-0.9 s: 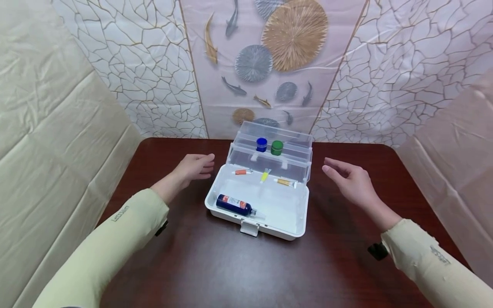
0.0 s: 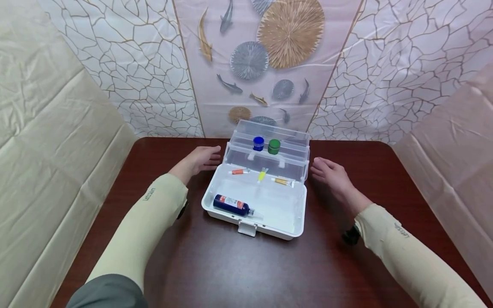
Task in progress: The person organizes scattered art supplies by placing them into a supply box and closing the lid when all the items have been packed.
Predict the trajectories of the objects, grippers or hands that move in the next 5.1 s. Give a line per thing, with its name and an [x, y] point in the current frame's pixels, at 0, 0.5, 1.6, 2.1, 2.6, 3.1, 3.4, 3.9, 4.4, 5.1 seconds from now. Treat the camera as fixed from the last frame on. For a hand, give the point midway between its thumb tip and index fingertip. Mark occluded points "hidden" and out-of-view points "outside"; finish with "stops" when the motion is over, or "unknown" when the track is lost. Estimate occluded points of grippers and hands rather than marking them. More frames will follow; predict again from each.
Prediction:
left hand: [225, 148] [233, 149] [234, 152] [234, 152] [231, 150] [229, 146] [227, 145] [226, 145] [225, 145] [222, 139]
right hand: [320, 158] [312, 161] [309, 162] [309, 162] [309, 159] [309, 152] [310, 151] [309, 151] [311, 153] [318, 146]

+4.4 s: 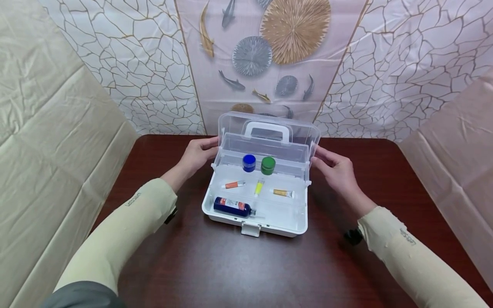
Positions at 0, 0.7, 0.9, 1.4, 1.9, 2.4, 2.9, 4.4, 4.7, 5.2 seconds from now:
white plastic supply box with clear lid: [260, 180] [260, 180] [259, 180] [259, 180] [259, 182] [258, 186] [258, 190] stops
left hand: [227, 143] [224, 137] [224, 132] [219, 133] [217, 140] [214, 146] [212, 157] [217, 191] stops
right hand: [316, 152] [322, 144] [323, 143] [322, 144] [321, 151] [322, 164] [321, 174] [311, 207] stops

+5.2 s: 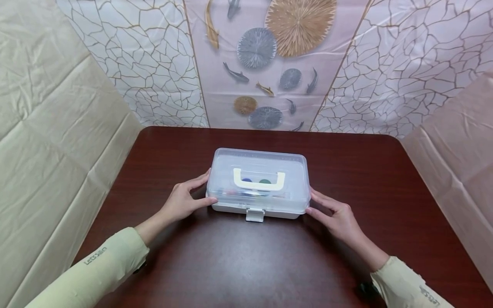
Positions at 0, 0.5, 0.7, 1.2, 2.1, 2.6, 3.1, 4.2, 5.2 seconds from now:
left hand: [219, 185] [219, 185] [219, 186] [218, 186] [218, 188] [219, 188] [218, 188] [218, 196] [218, 196]
right hand: [311, 199] [312, 199] [312, 199] [311, 199] [311, 199] [326, 203] [303, 225] [271, 219] [266, 223]

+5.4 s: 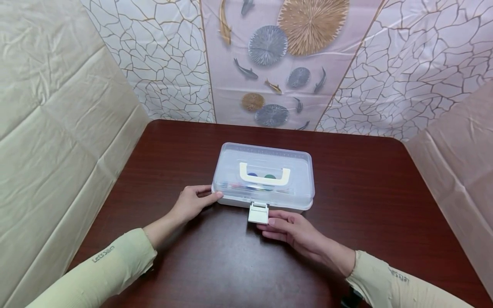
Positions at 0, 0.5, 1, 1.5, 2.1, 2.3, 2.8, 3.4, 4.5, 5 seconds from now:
left hand: [224, 190] [224, 190] [225, 191] [225, 191] [225, 191] [225, 190] [225, 191] [225, 191] [224, 189] [222, 180]
right hand: [270, 217] [268, 216] [269, 210] [268, 206] stops

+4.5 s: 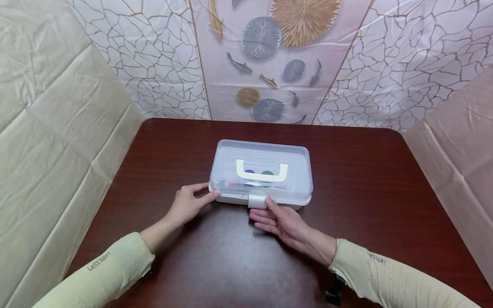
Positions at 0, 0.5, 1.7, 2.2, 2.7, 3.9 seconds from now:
left hand: [221, 187] [217, 179] [258, 187] stops
right hand: [268, 201] [268, 200] [267, 215] [270, 208] [271, 193] unknown

